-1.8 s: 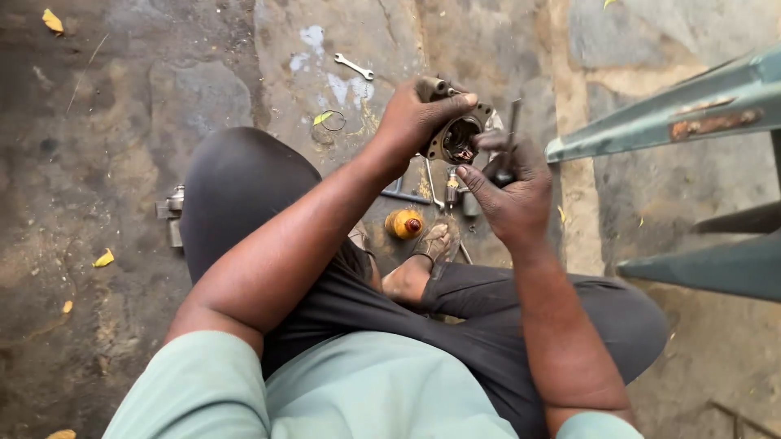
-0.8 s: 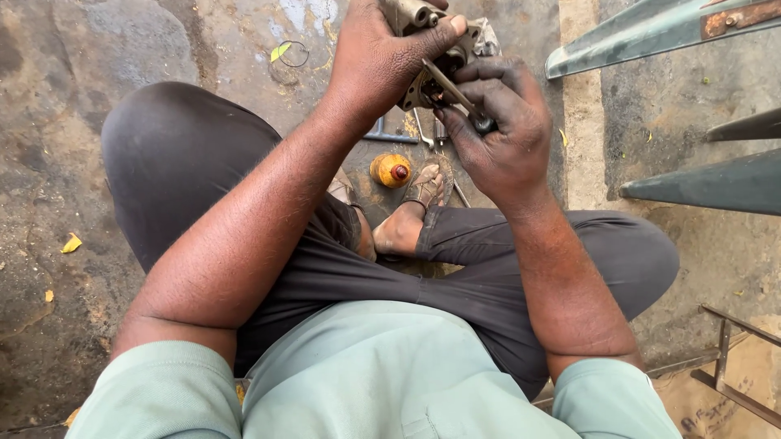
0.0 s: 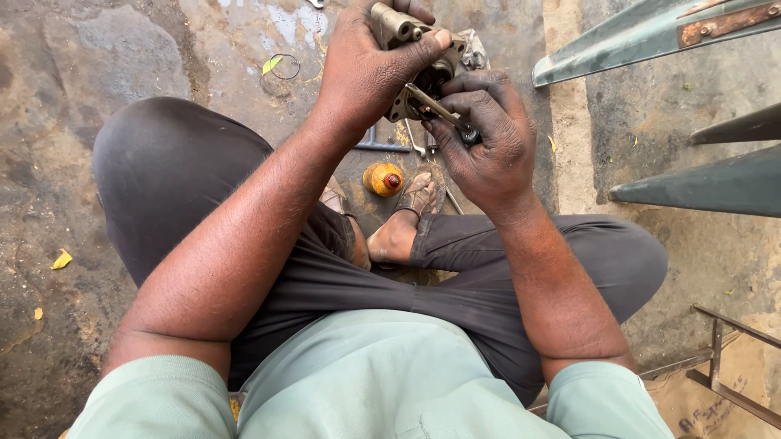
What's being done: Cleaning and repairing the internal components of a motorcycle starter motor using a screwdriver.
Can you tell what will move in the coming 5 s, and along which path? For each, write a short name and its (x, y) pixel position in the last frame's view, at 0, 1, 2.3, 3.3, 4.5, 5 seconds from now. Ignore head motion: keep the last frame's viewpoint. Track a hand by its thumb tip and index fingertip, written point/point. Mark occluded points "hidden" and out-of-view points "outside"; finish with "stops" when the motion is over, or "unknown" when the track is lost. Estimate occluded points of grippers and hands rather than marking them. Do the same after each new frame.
green-handled screwdriver: (447, 116) (443, 119) (438, 114) (583, 61) (586, 141) (568, 154)
left hand: (445, 41)/(423, 26) (442, 43)/(419, 25) (446, 53)/(419, 32) (429, 31)/(422, 11) (454, 68)/(438, 42) (448, 63)/(432, 37)
right hand: (426, 124)/(442, 107) (423, 121)/(437, 108) (423, 127)/(438, 112) (587, 95)/(613, 41) (628, 154)/(659, 127) (592, 171)/(633, 138)

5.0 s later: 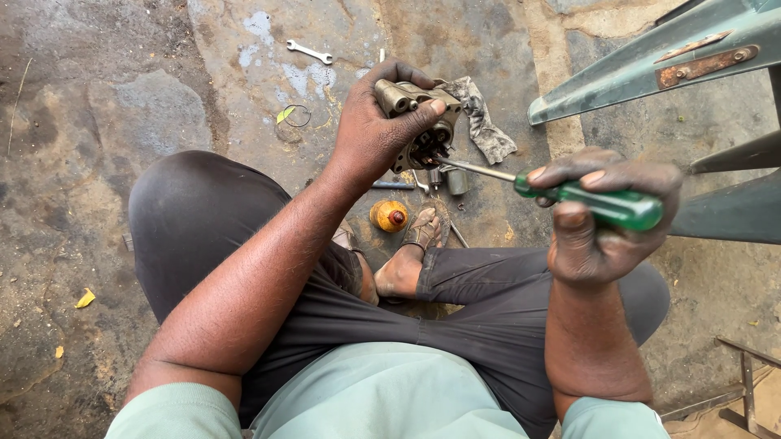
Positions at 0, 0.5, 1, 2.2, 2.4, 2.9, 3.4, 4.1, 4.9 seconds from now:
metal starter motor housing: (420, 124) (423, 122) (412, 120) (425, 130) (424, 130) (422, 129) (421, 131) (436, 145) (416, 133)
green-handled screwdriver: (549, 191) (526, 191) (560, 187) (529, 188) (540, 185) (531, 197) (522, 203) (499, 218) (477, 196)
left hand: (443, 113)/(428, 91) (447, 110)/(423, 87) (430, 89)/(413, 82) (452, 117)/(428, 97) (451, 114)/(428, 97) (441, 103)/(426, 95) (443, 108)/(427, 99) (450, 118)/(439, 111) (425, 104)/(416, 103)
right hand: (570, 206)/(604, 177) (530, 212)/(563, 186) (581, 206)/(618, 179) (531, 204)/(569, 179) (547, 195)/(582, 174) (552, 225)/(591, 194) (522, 222)/(591, 193) (524, 241)/(578, 212) (487, 213)/(528, 190)

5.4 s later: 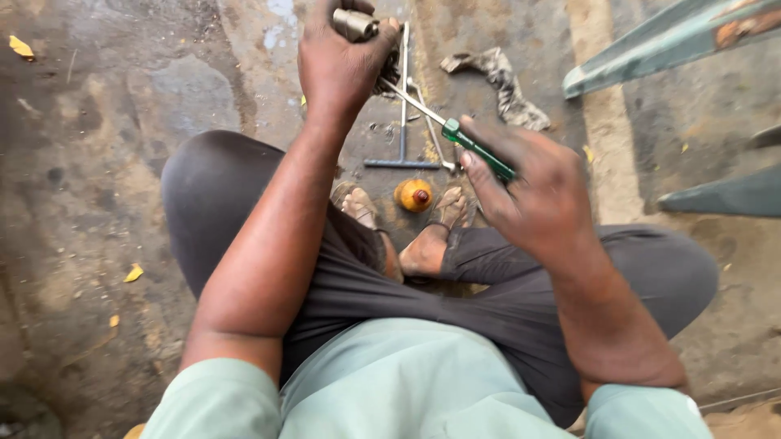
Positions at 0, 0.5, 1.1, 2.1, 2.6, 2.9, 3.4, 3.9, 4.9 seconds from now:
metal starter motor housing: (372, 46) (369, 42) (361, 42) (373, 58) (388, 62) (388, 71) (388, 85) (398, 75) (409, 71)
green-handled screwdriver: (454, 132) (514, 119) (525, 125) (548, 119) (561, 135) (576, 122) (542, 148) (529, 141) (513, 160)
left hand: (393, 25)/(366, 15) (390, 27)/(370, 11) (367, 25)/(354, 6) (381, 18)/(359, 17) (409, 33)/(373, 15) unknown
right hand: (465, 155)/(469, 118) (440, 147)/(434, 125) (448, 134)/(441, 115) (469, 134)/(473, 115) (473, 147)/(471, 127) (478, 126)/(477, 113) (517, 165)/(530, 153) (494, 181)/(505, 174) (483, 183)/(497, 177)

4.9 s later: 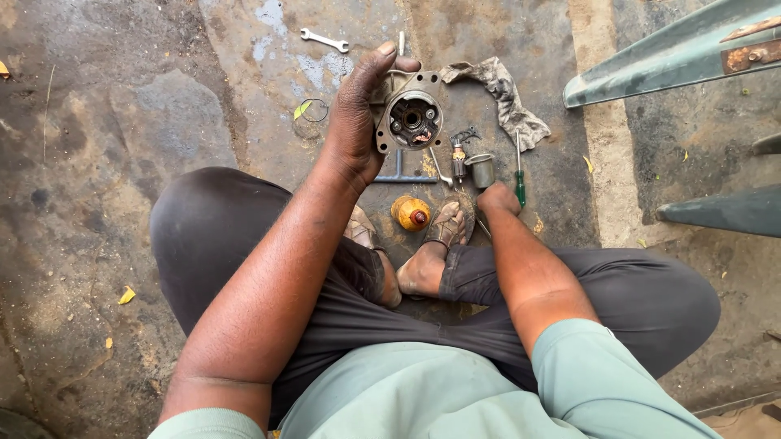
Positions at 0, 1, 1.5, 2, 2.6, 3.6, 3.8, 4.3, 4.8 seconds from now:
metal starter motor housing: (409, 115) (406, 125) (433, 149) (435, 152) (434, 158) (438, 174) (439, 176) (440, 172) (442, 160)
tiny metal spring: hidden (482, 130) (464, 143) (451, 149) (455, 146) (463, 155) (467, 148) (463, 147) (469, 153)
left hand: (383, 55)/(412, 69) (386, 71)/(406, 84) (424, 98)/(437, 110) (428, 103)/(440, 113) (430, 106)/(444, 118) (452, 131)/(452, 144) (452, 131)/(456, 143) (453, 129)/(458, 138) (449, 131)/(452, 114)
right hand: (481, 198)/(495, 191) (487, 139)/(476, 125) (462, 155)/(464, 137) (455, 160)/(455, 146) (464, 158)/(461, 137) (477, 156)/(480, 131) (478, 156)/(481, 137) (476, 155)/(478, 123) (479, 154)/(482, 115)

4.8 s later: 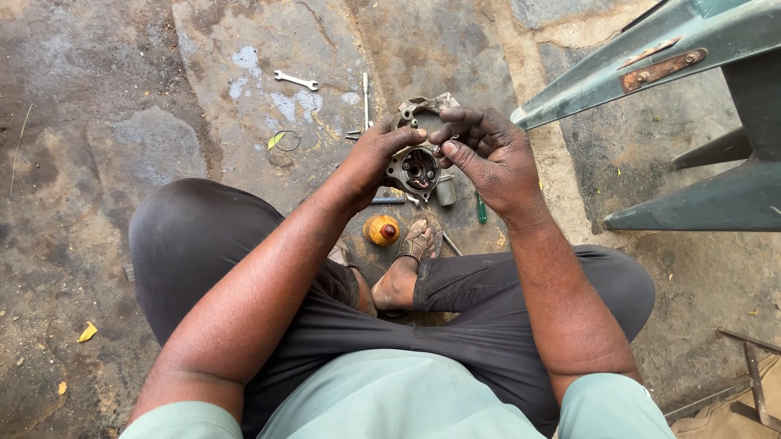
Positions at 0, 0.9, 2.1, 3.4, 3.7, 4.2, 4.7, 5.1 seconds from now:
left hand: (420, 133)/(420, 124) (416, 137)/(427, 149) (422, 137)/(428, 149) (415, 118)/(418, 123) (417, 116)/(416, 123) (415, 137)/(417, 130) (417, 143)/(421, 128) (414, 151)/(423, 126)
right hand: (447, 149)/(447, 115) (426, 159)/(428, 145) (421, 155)/(442, 136) (425, 162)/(430, 149) (426, 155)/(431, 138) (432, 154)/(432, 140) (431, 155)/(436, 146) (433, 166)/(439, 158)

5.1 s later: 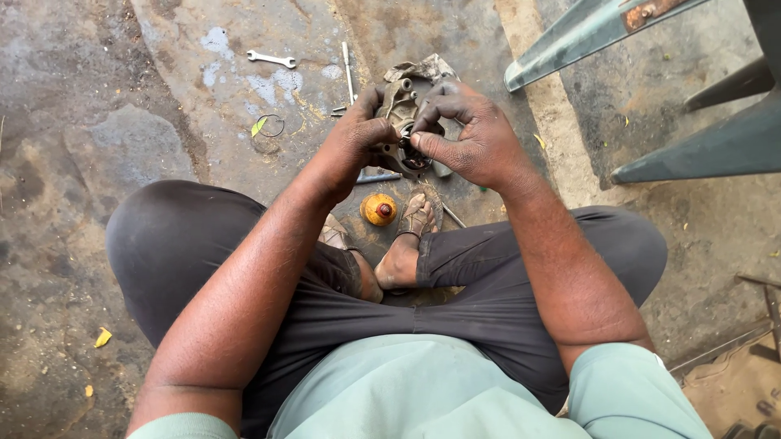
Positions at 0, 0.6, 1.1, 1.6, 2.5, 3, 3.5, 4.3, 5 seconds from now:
metal starter motor housing: (405, 132) (407, 126) (409, 130) (409, 133) (398, 134) (402, 136) (400, 135) (402, 132) (384, 114)
left hand: (394, 128)/(403, 98) (392, 130)/(402, 95) (404, 131)/(404, 92) (406, 137)/(404, 95) (398, 139)/(394, 92) (396, 148)/(399, 99) (396, 143)/(399, 97) (392, 137)/(394, 91) (367, 114)/(373, 75)
right hand: (416, 142)/(422, 133) (411, 147)/(412, 130) (417, 139)/(421, 131) (415, 138)/(413, 127) (410, 140)/(409, 128) (413, 143)/(415, 135) (412, 150)/(407, 128) (437, 92)/(439, 87) (401, 170)/(415, 145)

